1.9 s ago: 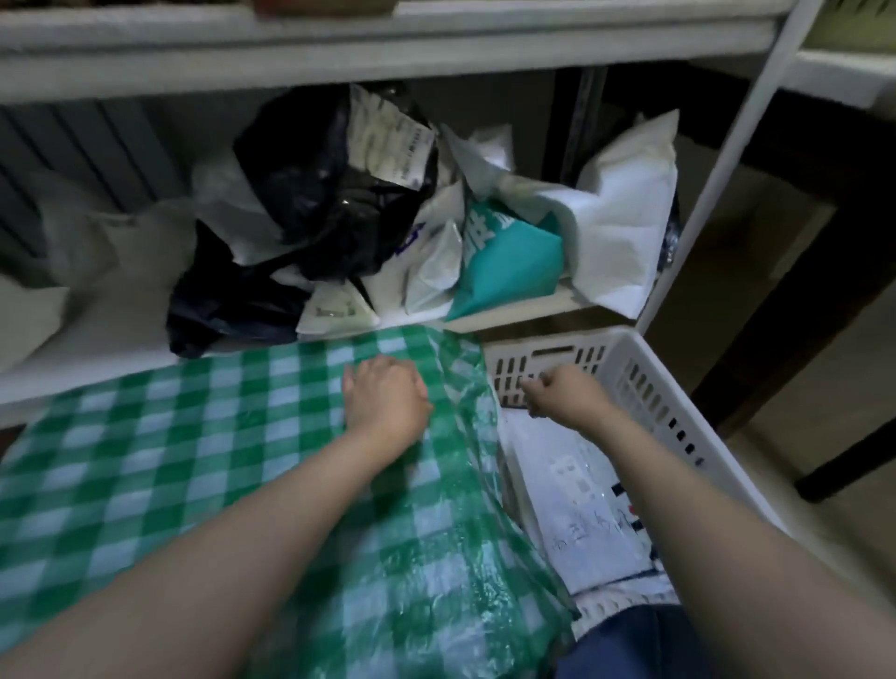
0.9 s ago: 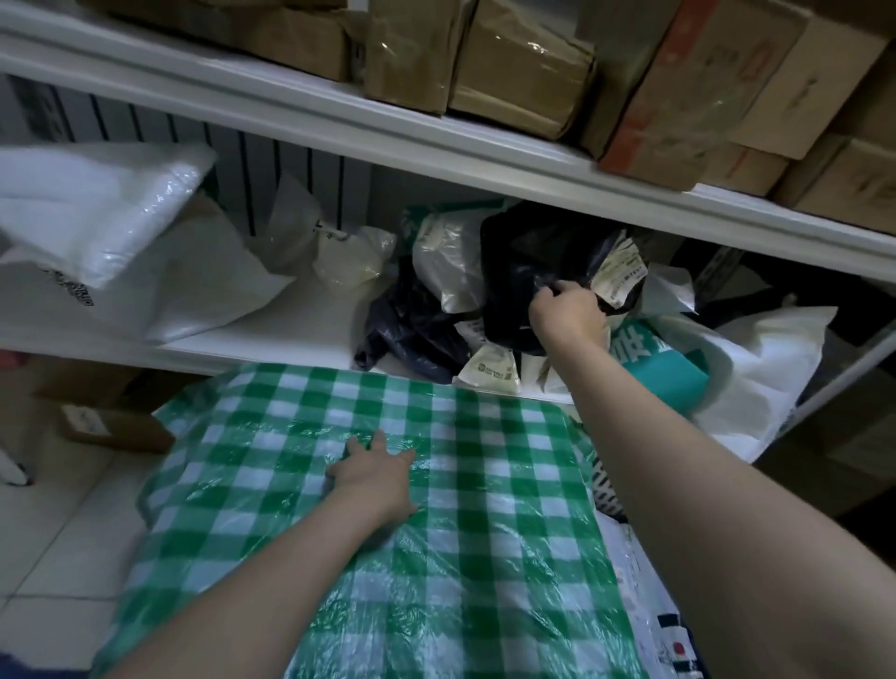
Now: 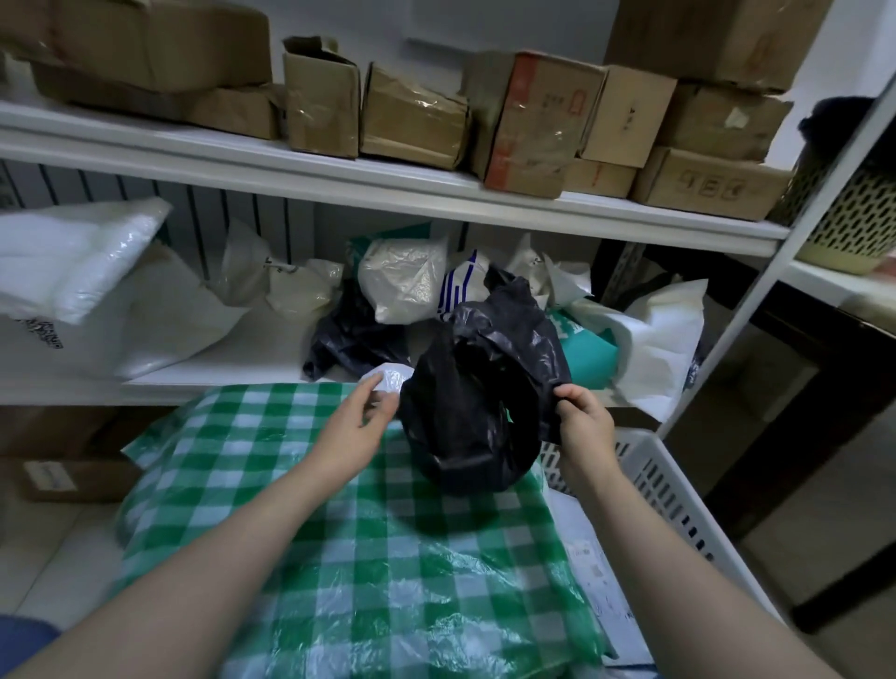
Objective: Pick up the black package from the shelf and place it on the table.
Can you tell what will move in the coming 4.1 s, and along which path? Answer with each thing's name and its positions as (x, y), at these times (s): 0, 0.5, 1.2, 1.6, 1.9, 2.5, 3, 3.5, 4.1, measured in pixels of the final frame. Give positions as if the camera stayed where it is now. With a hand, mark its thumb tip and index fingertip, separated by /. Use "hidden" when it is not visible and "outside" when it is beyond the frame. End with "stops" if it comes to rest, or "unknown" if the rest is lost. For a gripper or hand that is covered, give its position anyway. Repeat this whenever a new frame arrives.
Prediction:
large black plastic courier bag: (480, 392) (453, 385) (463, 390) (459, 401) (441, 409) (398, 437) (400, 430) (395, 411) (396, 436)
left hand: (401, 392)/(382, 366) (412, 397)/(376, 347) (397, 300)/(385, 276) (355, 298)/(363, 308) (231, 275)/(248, 292) (233, 351)/(166, 369) (320, 441)/(286, 469) (317, 429)/(318, 431) (262, 432)/(242, 434)
right hand: (560, 414)/(552, 397) (537, 375)/(535, 359) (532, 305)/(537, 322) (579, 310)/(567, 321) (612, 346)/(598, 366) (524, 412)/(529, 418) (507, 459)/(505, 492) (507, 474)/(499, 485) (538, 450)/(534, 462)

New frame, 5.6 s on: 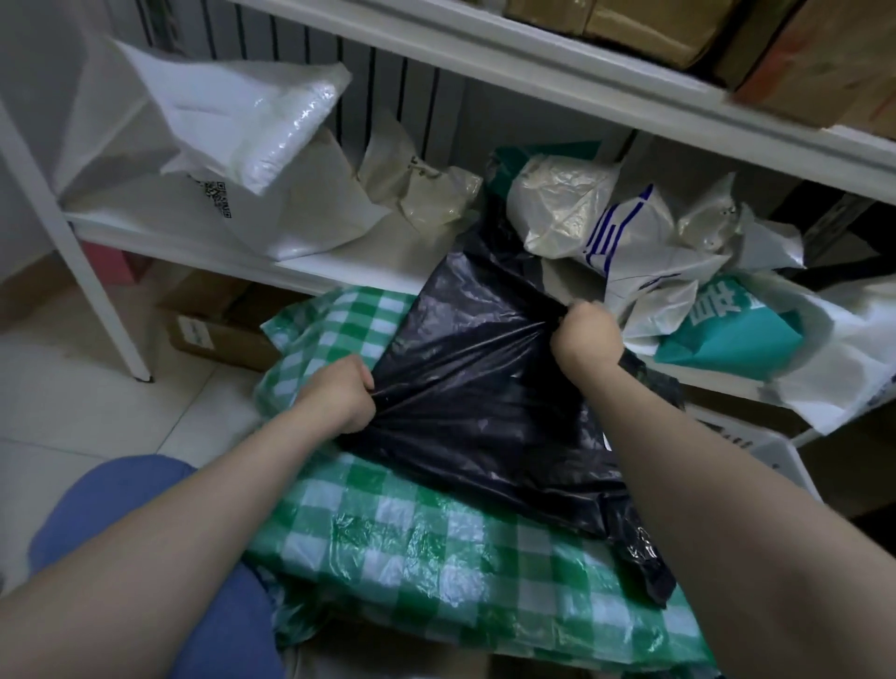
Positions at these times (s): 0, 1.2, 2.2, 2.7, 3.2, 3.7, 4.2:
large black plastic courier bag: (497, 399) (505, 410) (501, 413) (496, 451) (479, 444) (471, 444) (467, 442)
left hand: (351, 401)/(367, 389) (486, 423)/(451, 376) (506, 489)/(528, 428) (518, 408)/(504, 352) (495, 405)/(475, 364) (472, 368)/(456, 327) (462, 374)/(442, 346)
right hand: (570, 322)/(572, 319) (605, 425)/(621, 406) (654, 486)/(650, 474) (530, 423)/(553, 382) (518, 431)/(537, 395) (500, 382)/(521, 356) (495, 389)/(514, 366)

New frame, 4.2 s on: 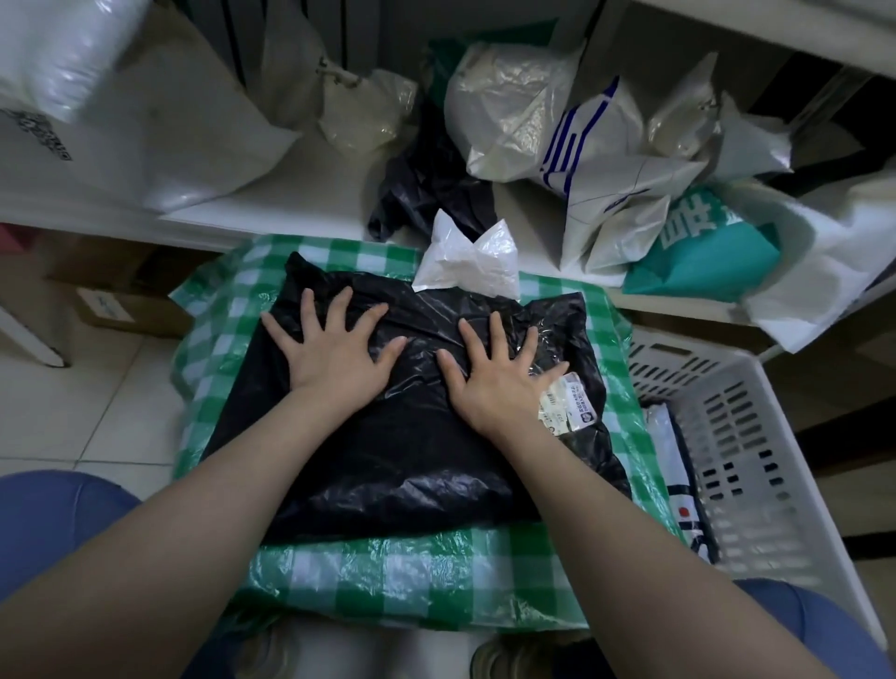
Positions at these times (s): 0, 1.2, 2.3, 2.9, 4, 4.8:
large black plastic courier bag: (413, 413) (423, 466) stops
small white courier bag: (469, 259) (492, 315) (470, 369) (450, 373) (441, 389) (466, 415)
dark gray plastic courier bag: (427, 186) (427, 186) (427, 186) (427, 186) (460, 194) (477, 323)
left hand: (402, 335)/(378, 303) (450, 280)/(477, 269) (452, 358)/(459, 346) (452, 384)/(449, 340) (414, 189)/(401, 168) (428, 328)/(438, 286)
right hand: (442, 349)/(464, 317) (523, 336)/(533, 309) (508, 387)/(510, 374) (463, 384)/(475, 342) (432, 342)/(452, 304) (519, 276)/(518, 313)

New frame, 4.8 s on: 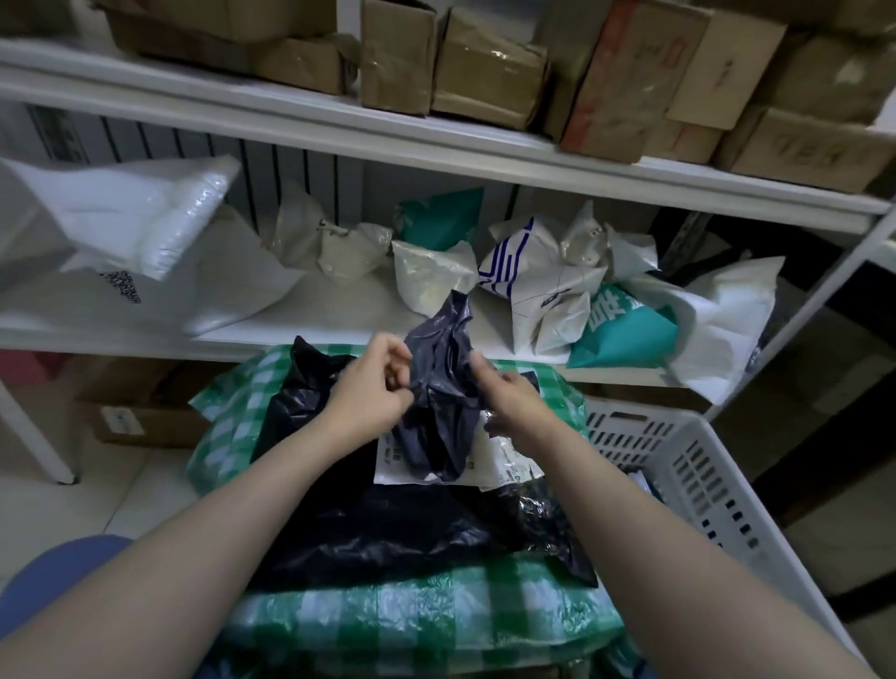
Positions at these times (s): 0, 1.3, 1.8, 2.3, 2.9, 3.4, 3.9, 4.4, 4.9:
dark gray plastic courier bag: (440, 389) (498, 383) (508, 367) (526, 395) (505, 365) (440, 415) (430, 402) (438, 433) (469, 420)
left hand: (403, 394)/(407, 362) (436, 379)/(437, 360) (396, 348)/(396, 350) (483, 336)/(475, 346) (379, 248)/(376, 261) (339, 322)/(307, 296) (337, 372)/(328, 341) (374, 381)/(348, 339) (515, 317)/(486, 291)
right hand: (464, 352)/(471, 381) (574, 357)/(563, 358) (621, 382)/(610, 378) (619, 377)/(604, 377) (659, 320)/(647, 323) (564, 381)/(575, 390) (541, 405)/(554, 425) (536, 430)/(562, 448) (538, 433)/(533, 431)

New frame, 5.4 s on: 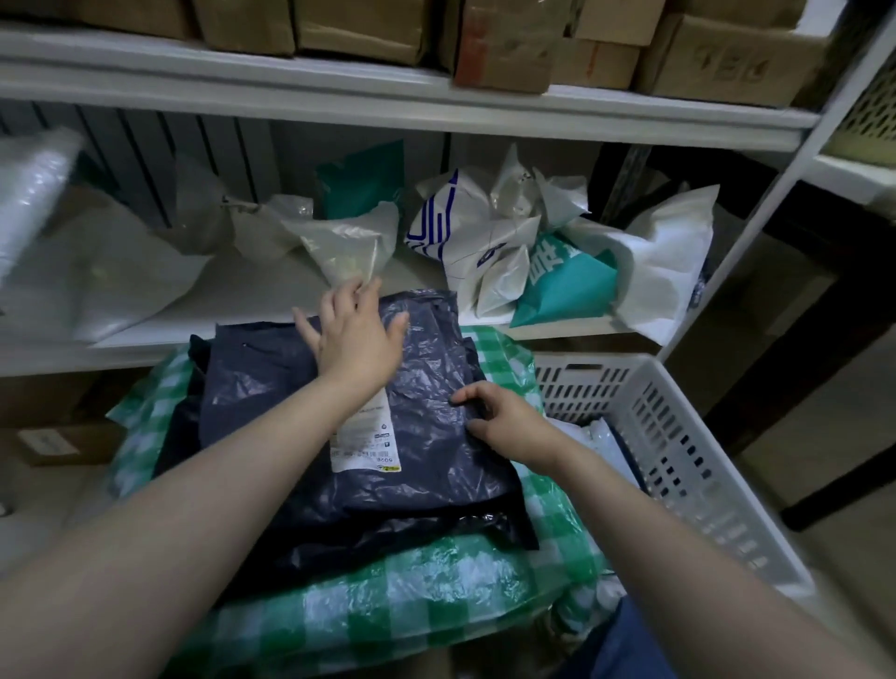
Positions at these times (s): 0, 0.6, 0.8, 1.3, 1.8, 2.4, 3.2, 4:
large black plastic courier bag: (371, 543) (371, 543) (371, 543) (371, 543) (371, 543) (371, 543) (371, 543) (190, 389)
dark gray plastic courier bag: (364, 413) (341, 429) (338, 436) (328, 443) (337, 452) (346, 441) (341, 440) (333, 444)
left hand: (402, 309)/(374, 277) (223, 420)/(196, 397) (208, 450)/(192, 416) (343, 433)/(320, 389) (343, 445)/(320, 404) (348, 407)/(328, 378) (359, 430)/(338, 398) (255, 435)/(185, 399)
right hand: (468, 417)/(452, 403) (477, 415)/(464, 396) (477, 430)/(464, 413) (350, 435)/(376, 391) (349, 439)/(372, 403) (360, 405)/(385, 377) (366, 423)/(393, 390) (446, 417)/(489, 390)

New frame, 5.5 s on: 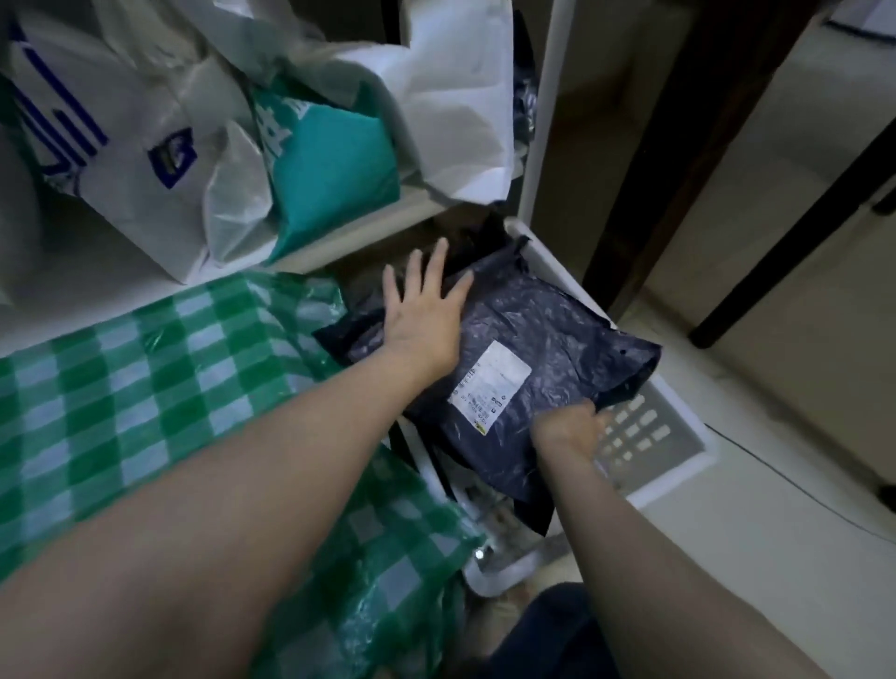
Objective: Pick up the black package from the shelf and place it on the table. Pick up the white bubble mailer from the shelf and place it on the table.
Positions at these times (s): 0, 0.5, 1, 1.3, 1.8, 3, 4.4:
large black plastic courier bag: (469, 255) (441, 329) (430, 328) (430, 328) hidden hidden hidden
dark gray plastic courier bag: (511, 364) (490, 402) (490, 395) (432, 387) stops
white bubble mailer: outside outside outside outside outside outside (51, 352)
left hand: (435, 338)/(465, 264) (423, 428)/(423, 398) (396, 359)/(376, 356) (123, 389)/(120, 355) outside outside outside
right hand: (549, 414)/(581, 408) (498, 457)/(539, 444) (451, 392)/(446, 396) (352, 313)/(357, 324) outside outside (88, 351)/(76, 389)

